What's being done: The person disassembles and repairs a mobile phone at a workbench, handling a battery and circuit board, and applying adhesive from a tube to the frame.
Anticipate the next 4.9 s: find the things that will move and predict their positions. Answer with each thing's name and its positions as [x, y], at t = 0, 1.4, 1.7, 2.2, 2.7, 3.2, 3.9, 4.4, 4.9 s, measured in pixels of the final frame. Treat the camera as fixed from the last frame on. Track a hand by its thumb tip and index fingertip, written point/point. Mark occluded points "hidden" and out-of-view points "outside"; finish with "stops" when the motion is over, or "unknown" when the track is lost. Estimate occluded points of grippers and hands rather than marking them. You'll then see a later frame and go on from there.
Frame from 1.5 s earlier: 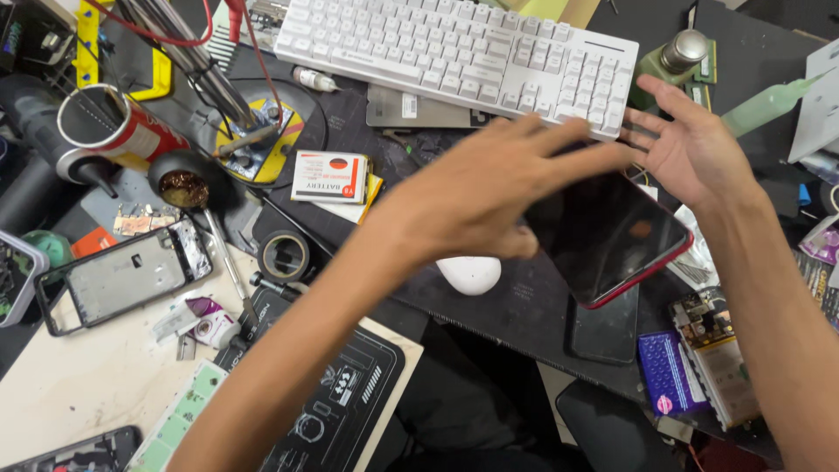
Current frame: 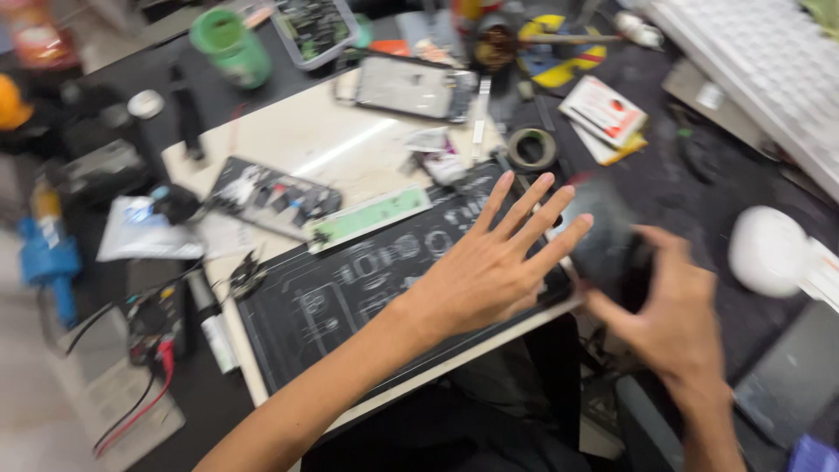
red-edged smartphone: [606, 241] [649, 229] stops
pale green strip holding screws: [370, 218] [368, 229] [378, 218] [347, 197] [319, 135] [319, 142] [317, 135] stops
grey metal phone chassis: [413, 88] [413, 88] [418, 90] [419, 95] [429, 52] [456, 73] [423, 103] [365, 144] [384, 154]
thin black phone bezel frame: [405, 87] [405, 87] [409, 88] [409, 92] [414, 41] [442, 59] [409, 91] [385, 76] [386, 94]
left hand: [532, 285]/[580, 218] [403, 242]/[400, 205] [395, 226]/[398, 189] [370, 196]/[386, 166] [332, 139]/[355, 116] [350, 133]/[350, 117] [373, 85]/[363, 60] [253, 101]/[302, 90] [287, 160]/[356, 168]
right hand: [583, 292]/[643, 237] [427, 146]/[432, 108] [426, 104]/[432, 56] [420, 125]/[416, 50] [424, 84]/[443, 21] [450, 51]/[439, 58] [426, 107]/[422, 91] [402, 122]/[419, 53] [386, 205]/[370, 174]

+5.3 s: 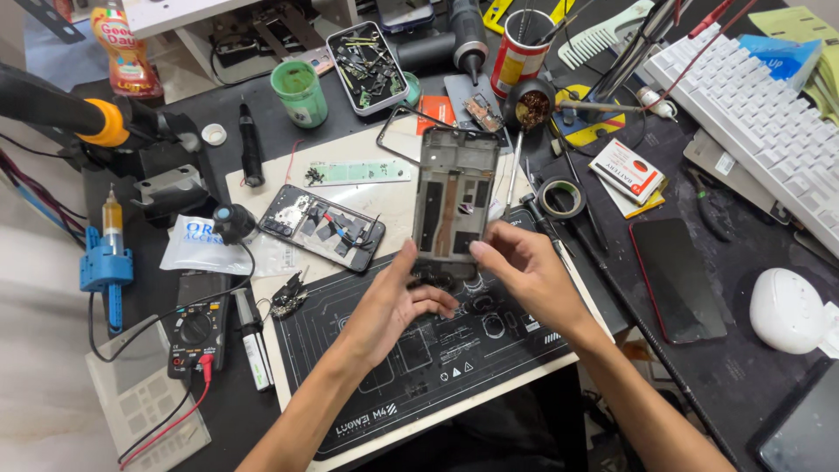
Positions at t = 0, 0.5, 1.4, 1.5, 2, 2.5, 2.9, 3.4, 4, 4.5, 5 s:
grey metal phone chassis: [454, 203] [421, 245] [432, 253] [434, 255] [442, 267] [449, 274] [452, 278] [450, 274] [447, 277] [437, 276] [438, 274]
left hand: [410, 246]/[451, 259] [428, 272]/[427, 240] [438, 281]/[441, 257] [441, 283]/[443, 259] [444, 294]/[450, 270] [451, 304]/[456, 282] [452, 307]/[457, 284] [453, 303]/[458, 276] [434, 285]/[441, 259] [424, 286]/[433, 252] [420, 271]/[435, 256]
right hand: [473, 251]/[472, 262] [474, 277]/[456, 276] [473, 288]/[470, 292] [474, 283]/[473, 294] [477, 276]/[475, 279] [486, 269]/[481, 257] [491, 264]/[487, 263] [487, 262]/[482, 250] [467, 280]/[468, 248] [489, 173]/[512, 180] [484, 117]/[508, 113]

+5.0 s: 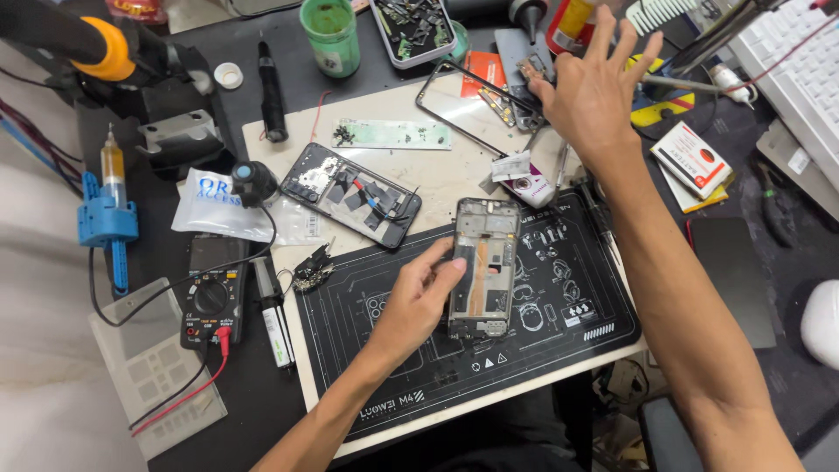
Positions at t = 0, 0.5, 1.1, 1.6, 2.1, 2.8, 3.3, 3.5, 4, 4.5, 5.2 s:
grey metal phone chassis: [482, 267] [485, 269] [483, 275] [483, 289] [487, 290] [486, 291] [490, 294] [486, 298] [484, 299] stops
copper-shielded phone circuit board: [534, 72] [536, 77] [555, 74] [537, 202] [501, 240] [494, 244] [495, 249] [490, 252] [486, 253] stops
left hand: [462, 262]/[477, 245] [471, 269]/[483, 248] [434, 244]/[479, 254] [481, 282]/[482, 262] [476, 284]/[484, 265] [480, 285]/[486, 258] [475, 272]/[487, 265] [464, 266]/[469, 280] [458, 263]/[468, 280] [456, 261]/[468, 275] [468, 267]/[483, 258]
right hand: [538, 88]/[566, 85] [532, 103]/[557, 92] [545, 97]/[577, 80] [561, 205]/[574, 174] [539, 238]/[533, 225] [529, 244]/[523, 231] [527, 241]/[527, 231] [520, 245]/[521, 235] [519, 246]/[516, 233] [505, 265]/[497, 238] [499, 266]/[501, 254]

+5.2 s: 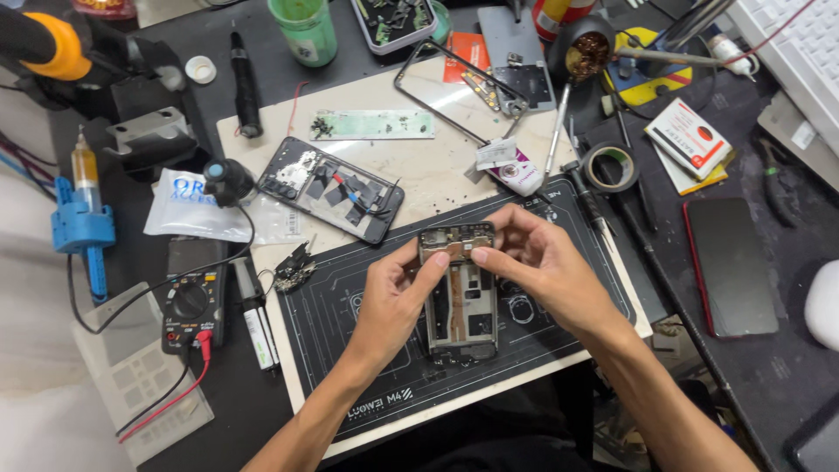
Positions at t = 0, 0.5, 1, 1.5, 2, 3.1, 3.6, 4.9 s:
grey metal phone chassis: [458, 294] [455, 292] [459, 290] [454, 297] [449, 296] [455, 303] [455, 306] [456, 317]
copper-shielded phone circuit board: [456, 244] [453, 244] [457, 244] [451, 252] [448, 250] [458, 251] [464, 254] [477, 270]
small black camera module: [514, 58] [514, 58] [514, 58] [514, 58] [514, 58] [514, 58] [505, 44] [457, 248]
left hand: [445, 259]/[461, 248] [441, 258]/[457, 248] [450, 269]/[462, 247] [450, 274]/[456, 256] [445, 267]/[453, 249] [456, 271]/[466, 250] [451, 263]/[471, 260] [462, 270]/[469, 270]
right hand: [477, 256]/[479, 243] [484, 262]/[477, 249] [481, 251]/[483, 247] [475, 262]/[478, 257] [473, 261]/[473, 256] [519, 122]/[513, 117] [506, 41]/[507, 32] [474, 257]/[471, 238]

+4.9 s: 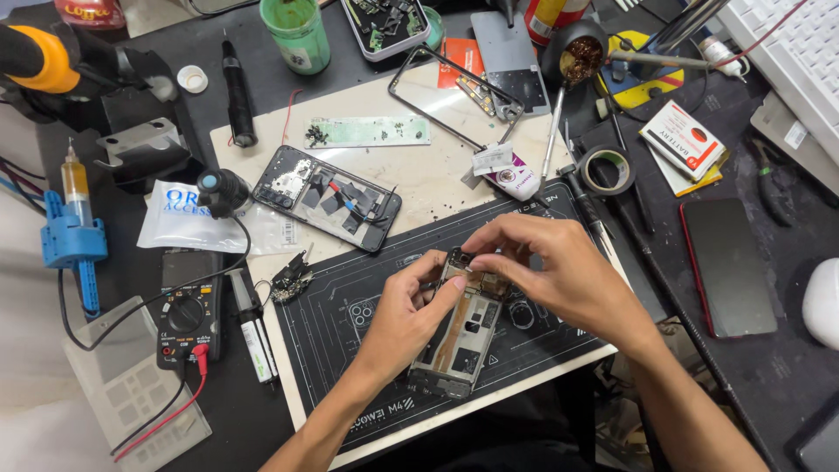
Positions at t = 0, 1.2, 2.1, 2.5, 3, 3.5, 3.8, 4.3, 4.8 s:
grey metal phone chassis: [460, 326] [458, 330] [452, 333] [451, 329] [448, 323] [451, 324] [440, 322] stops
copper-shielded phone circuit board: [480, 279] [477, 281] [473, 287] [472, 285] [461, 272] [460, 273] [450, 272] stops
small black camera module: [460, 258] [460, 261] [450, 262] [451, 259] [443, 255] [438, 258] [430, 260] stops
left hand: [465, 279]/[472, 279] [463, 284]/[471, 278] [452, 272]/[450, 290] [451, 273]/[451, 290] [443, 267]/[453, 274] [448, 271]/[447, 279] [437, 268]/[434, 279] stops
right hand: [477, 267]/[473, 248] [469, 258]/[459, 254] [459, 262]/[457, 253] [459, 263]/[454, 252] [460, 253]/[444, 242] [466, 250]/[440, 248] [491, 225]/[451, 244] [466, 249]/[446, 251] [465, 254]/[444, 257]

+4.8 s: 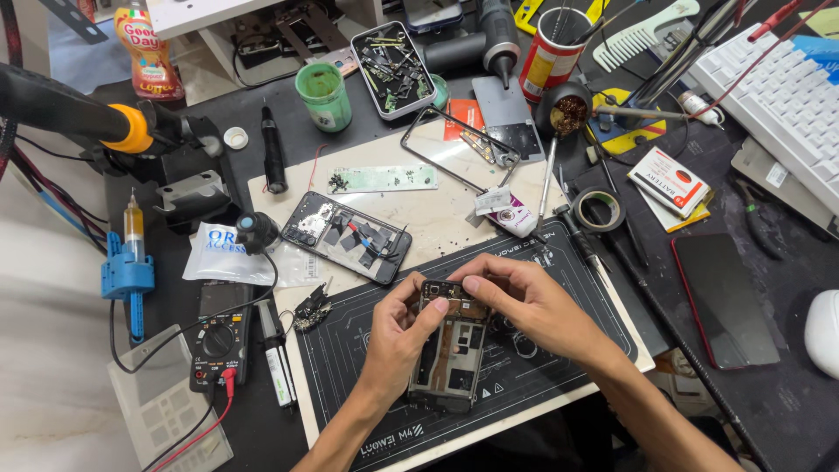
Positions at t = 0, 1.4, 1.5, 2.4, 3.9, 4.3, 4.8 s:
grey metal phone chassis: [450, 345] [448, 346] [448, 347] [453, 355] [454, 343] [452, 321] [458, 299]
copper-shielded phone circuit board: [455, 302] [454, 302] [454, 303] [464, 309] [455, 293] [436, 270] [435, 249]
small black camera module: [437, 288] [436, 290] [436, 291] [446, 295] [438, 281] [417, 267] [417, 246]
left hand: [444, 300]/[445, 306] [443, 302]/[444, 306] [444, 302]/[443, 306] [459, 312]/[449, 319] [444, 294]/[451, 296] [420, 281]/[431, 277] [448, 295]/[430, 251]
right hand: [469, 285]/[451, 289] [469, 287]/[453, 290] [468, 287]/[452, 291] [460, 302]/[459, 296] [461, 291]/[452, 279] [471, 281]/[458, 258] [478, 303]/[473, 271]

